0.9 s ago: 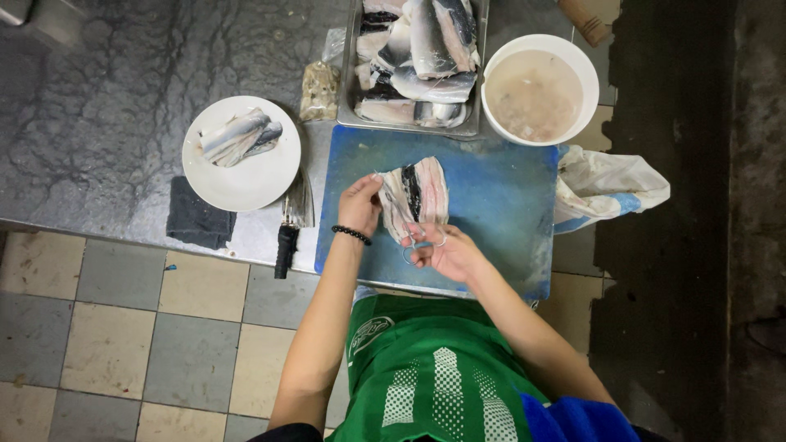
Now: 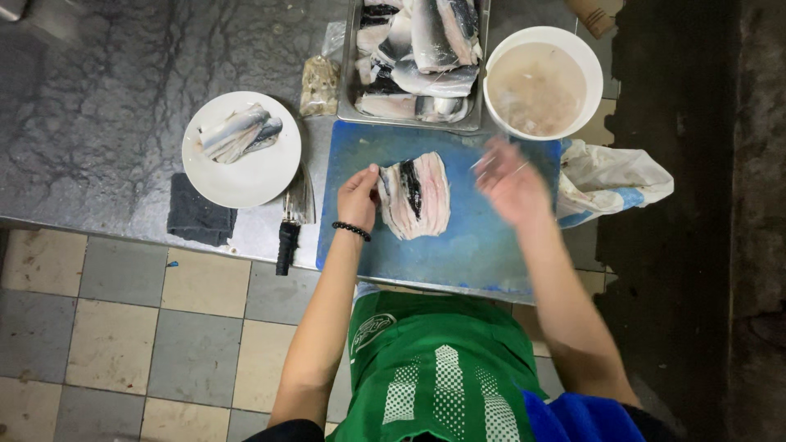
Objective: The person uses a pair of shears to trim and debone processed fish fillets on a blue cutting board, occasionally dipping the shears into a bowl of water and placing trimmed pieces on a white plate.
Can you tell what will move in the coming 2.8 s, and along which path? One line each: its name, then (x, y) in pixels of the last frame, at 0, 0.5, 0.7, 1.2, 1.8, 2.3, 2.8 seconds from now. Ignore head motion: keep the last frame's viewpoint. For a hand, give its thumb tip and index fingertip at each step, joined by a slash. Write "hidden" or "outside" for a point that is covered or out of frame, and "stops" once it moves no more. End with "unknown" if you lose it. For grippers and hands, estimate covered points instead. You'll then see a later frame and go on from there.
metal scissor-style forceps: (506, 155) (549, 136) (553, 134) (541, 177) (531, 189) (517, 212) (512, 214)
butterflied fish fillet: (414, 195) (414, 195) (414, 195) (419, 189) (413, 191) (430, 189) (432, 191)
left hand: (373, 168)/(379, 173) (378, 167)/(378, 169) (377, 166)/(376, 166) (407, 200)/(379, 165) (394, 206)/(362, 174) (431, 203)/(418, 161) (429, 182)/(412, 172)
right hand: (515, 154)/(495, 148) (593, 144)/(541, 139) (593, 147)/(539, 142) (575, 189)/(526, 186) (559, 202)/(517, 197) (538, 219)/(504, 218) (530, 222)/(500, 222)

